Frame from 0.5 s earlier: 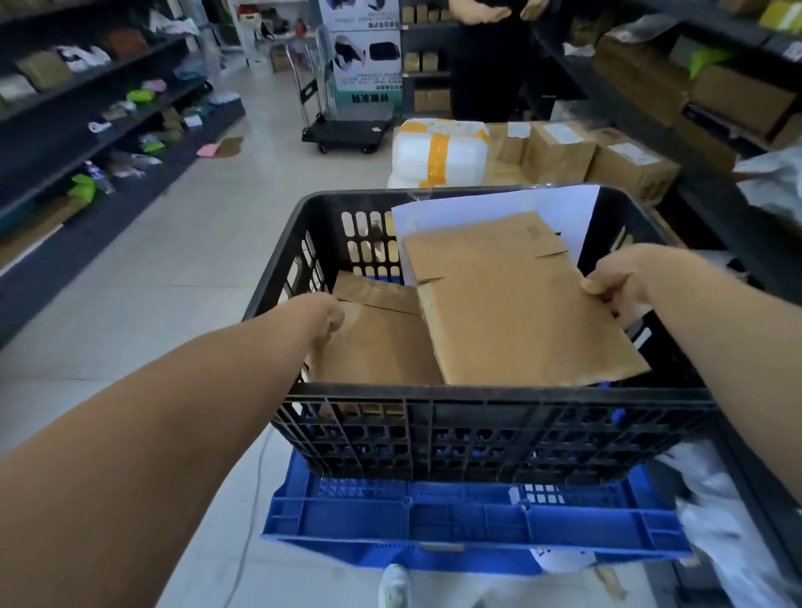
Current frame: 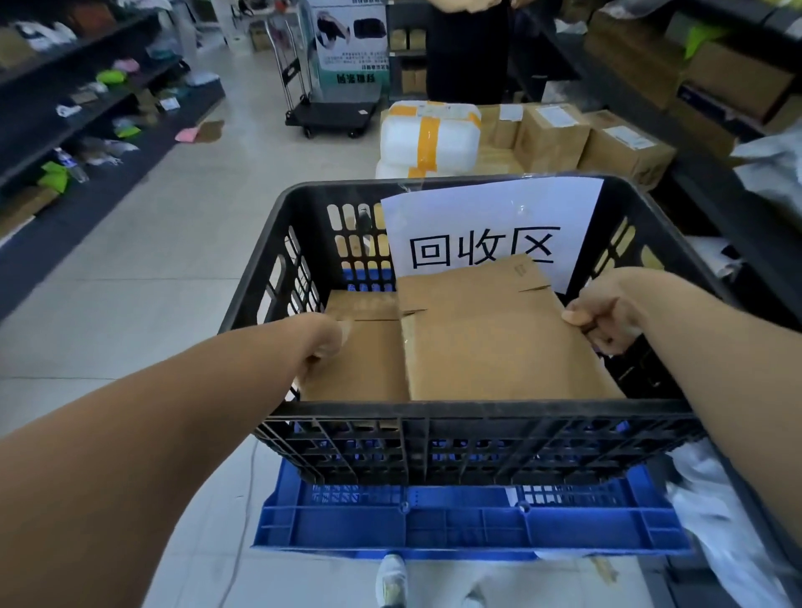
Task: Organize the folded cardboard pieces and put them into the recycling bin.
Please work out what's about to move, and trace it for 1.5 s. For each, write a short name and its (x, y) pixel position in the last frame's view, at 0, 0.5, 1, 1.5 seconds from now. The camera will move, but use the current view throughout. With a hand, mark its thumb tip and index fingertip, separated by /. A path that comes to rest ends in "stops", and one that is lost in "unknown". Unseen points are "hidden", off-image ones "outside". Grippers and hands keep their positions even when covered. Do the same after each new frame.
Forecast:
flattened brown cardboard box with printed mark: (499, 341) (435, 349) (385, 353) (385, 355)
flattened brown cardboard box with tape: (370, 357) (343, 360) hidden hidden
left hand: (310, 355)/(307, 360) (319, 347)/(314, 344) (337, 342)/(322, 335) (329, 345)/(325, 343)
right hand: (578, 327)/(579, 320) (513, 336)/(504, 336) (444, 344)/(455, 341) (437, 338)/(453, 339)

